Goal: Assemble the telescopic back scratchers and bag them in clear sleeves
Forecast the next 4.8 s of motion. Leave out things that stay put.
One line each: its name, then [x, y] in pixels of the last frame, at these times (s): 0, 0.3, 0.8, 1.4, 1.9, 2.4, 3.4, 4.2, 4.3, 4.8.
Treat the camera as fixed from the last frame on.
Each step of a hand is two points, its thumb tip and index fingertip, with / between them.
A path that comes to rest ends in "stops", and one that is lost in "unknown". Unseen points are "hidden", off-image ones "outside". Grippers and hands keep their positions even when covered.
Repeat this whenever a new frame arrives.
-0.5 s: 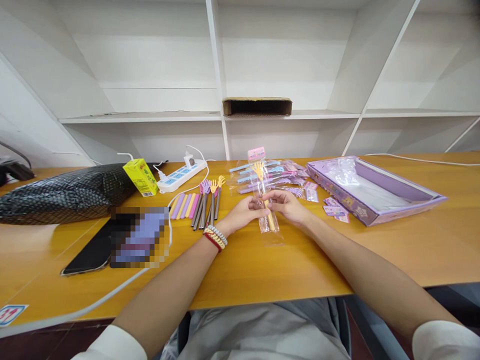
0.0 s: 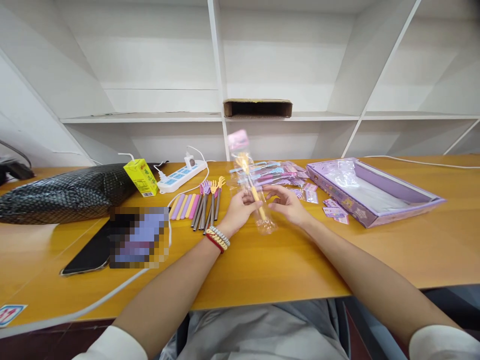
yellow-claw telescopic back scratcher: [253, 189] [237, 183] [241, 181] [235, 187] [244, 195] [255, 193] [289, 164] [282, 186] [280, 193] [283, 193]
yellow handle grip: [259, 205] [250, 200] [253, 197] [254, 198] [261, 205] [272, 197] [305, 170] [295, 208] [291, 214] [267, 205]
clear plastic sleeve: [253, 190] [235, 182] [237, 175] [232, 185] [234, 189] [240, 193] [260, 247] [266, 251] [269, 248] [269, 248]
small pink label card: [238, 140] [206, 144] [206, 135] [195, 169] [195, 171] [194, 177] [247, 201] [258, 201] stops
left hand: [264, 203]/[258, 196] [254, 193]/[246, 188] [259, 196]/[251, 189] [255, 191]/[245, 192] [236, 182]/[229, 185] [225, 178]/[227, 187] [258, 204]/[252, 211] [267, 226]/[263, 206] [267, 223]/[262, 205] [266, 211]/[269, 210]
right hand: [270, 206]/[263, 192] [268, 213]/[264, 215] [262, 217]/[261, 214] [264, 207]/[263, 206] [273, 215]/[274, 216] [279, 201]/[278, 201] [316, 172]/[315, 173] [279, 189]/[285, 203] [275, 193]/[280, 207] [271, 196]/[269, 204]

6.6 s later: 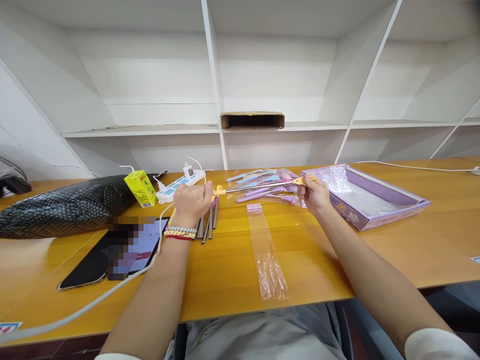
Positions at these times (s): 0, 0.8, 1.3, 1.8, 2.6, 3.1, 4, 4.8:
yellow-claw telescopic back scratcher: [259, 187] [261, 184] [252, 186] [263, 185] [276, 190] [273, 189] [260, 185] [270, 198]
yellow handle grip: [211, 192] [167, 197] [160, 196] [171, 194] [177, 194] [175, 195] [190, 191] [254, 201]
left hand: [211, 185]/[207, 199] [154, 187]/[157, 198] [156, 178]/[159, 182] [156, 192]/[155, 189] [146, 187]/[165, 190] [151, 190]/[162, 189] [168, 180]/[176, 193] [249, 201]/[236, 216]
right hand: [306, 171]/[305, 190] [361, 163]/[365, 171] [371, 162]/[354, 169] unknown

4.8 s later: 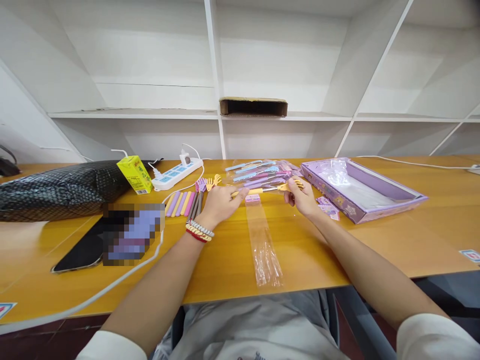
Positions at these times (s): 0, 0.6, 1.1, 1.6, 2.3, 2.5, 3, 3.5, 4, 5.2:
yellow-claw telescopic back scratcher: [269, 189] [272, 172] [290, 171] [314, 144] [307, 151] [303, 153] [304, 144] [314, 145] [315, 143] [325, 144]
yellow handle grip: [252, 191] [185, 181] [182, 181] [255, 196] [264, 198] [265, 202] [270, 202] [271, 201] [271, 203] [269, 206]
left hand: [246, 191]/[233, 206] [171, 174]/[167, 187] [174, 175]/[170, 186] [257, 200]/[246, 212] [275, 208]/[266, 203] [273, 207]/[265, 203] [278, 204]/[274, 209] [281, 208]/[273, 207] [280, 210]/[271, 209] [276, 200]/[276, 210]
right hand: [290, 180]/[289, 191] [371, 150]/[371, 167] [396, 157]/[382, 164] [284, 164]/[277, 172] [282, 173]/[278, 181] [278, 175]/[277, 182] [284, 168]/[281, 179] [293, 169]/[287, 179] [293, 168]/[285, 182] [304, 164]/[296, 177]

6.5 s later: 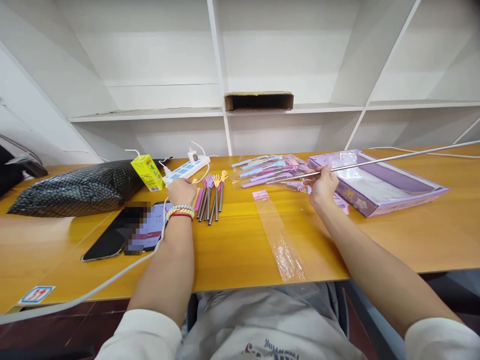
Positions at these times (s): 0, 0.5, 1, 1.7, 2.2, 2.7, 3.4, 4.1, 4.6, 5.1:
yellow-claw telescopic back scratcher: [379, 161] [375, 139] [384, 137] [303, 178] [283, 173] [262, 191] [278, 183] [243, 179] [211, 185] [215, 195]
left hand: [197, 186]/[192, 184] [199, 189]/[193, 190] [271, 193]/[272, 188] [209, 175]/[209, 185] [233, 174]/[229, 185] [251, 181]/[245, 192] [265, 194]/[266, 188] [245, 186]/[242, 183] [218, 193]/[211, 192] [250, 190]/[243, 188]
right hand: [332, 161]/[318, 170] [314, 165]/[305, 174] [299, 168]/[292, 175] [403, 170]/[394, 172] [342, 156]/[339, 164] [279, 188]/[282, 197] [293, 172]/[295, 179] [275, 185]/[274, 188] [266, 224]/[262, 208] [266, 218]/[266, 206]

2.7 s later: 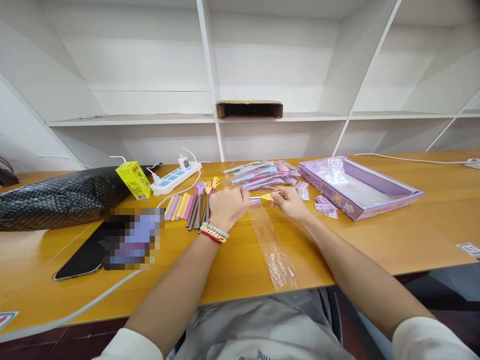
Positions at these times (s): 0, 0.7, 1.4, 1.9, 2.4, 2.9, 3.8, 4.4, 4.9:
yellow-claw telescopic back scratcher: [253, 198] [268, 190] [234, 185] [202, 192] [205, 203] stops
clear plastic sleeve: [271, 245] [271, 245] [271, 245] [271, 245] [270, 238] [275, 257] [246, 262] [252, 269] [246, 251]
small pink label card: [254, 202] [254, 202] [254, 202] [254, 202] [254, 202] [263, 203] [265, 200] [267, 203] [307, 176]
left hand: [243, 188]/[237, 199] [257, 200]/[257, 194] [237, 193]/[233, 190] [209, 200]/[202, 199] [241, 197]/[235, 194] [259, 209]/[259, 193] [263, 205]/[266, 188] [265, 207]/[268, 187] [254, 202]/[255, 187]
right hand: [270, 195]/[273, 203] [284, 179]/[286, 185] [266, 192]/[266, 194] [258, 231]/[254, 215] [258, 224]/[258, 212] [265, 209]/[262, 198] [275, 186]/[279, 190] [269, 199]/[271, 200] [310, 173]/[312, 176]

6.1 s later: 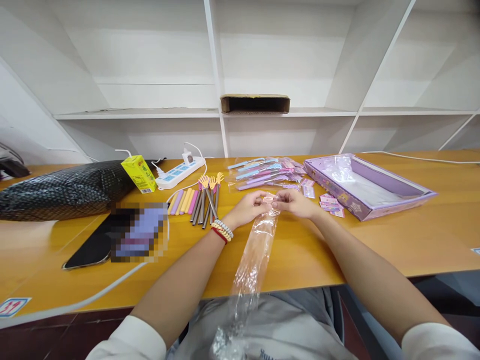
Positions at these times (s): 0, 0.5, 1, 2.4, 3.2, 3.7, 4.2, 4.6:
clear plastic sleeve: [252, 265] [264, 224] [254, 207] [344, 171] stops
purple back scratcher in clear sleeve: [261, 181] [261, 181] [261, 181] [261, 181] [261, 181] [261, 181] [271, 186] [279, 189]
left hand: [272, 208]/[273, 200] [228, 178]/[230, 181] [225, 176]/[221, 177] [264, 207]/[264, 203] [253, 201]/[247, 192] [252, 198]/[250, 190] [249, 192]/[254, 188] [271, 202]/[273, 192]
right hand: [271, 205]/[278, 208] [263, 216]/[263, 204] [258, 227]/[254, 193] [332, 176]/[344, 174] [266, 205]/[270, 198] [266, 206]/[268, 191] [270, 199]/[270, 181] [273, 197]/[269, 183]

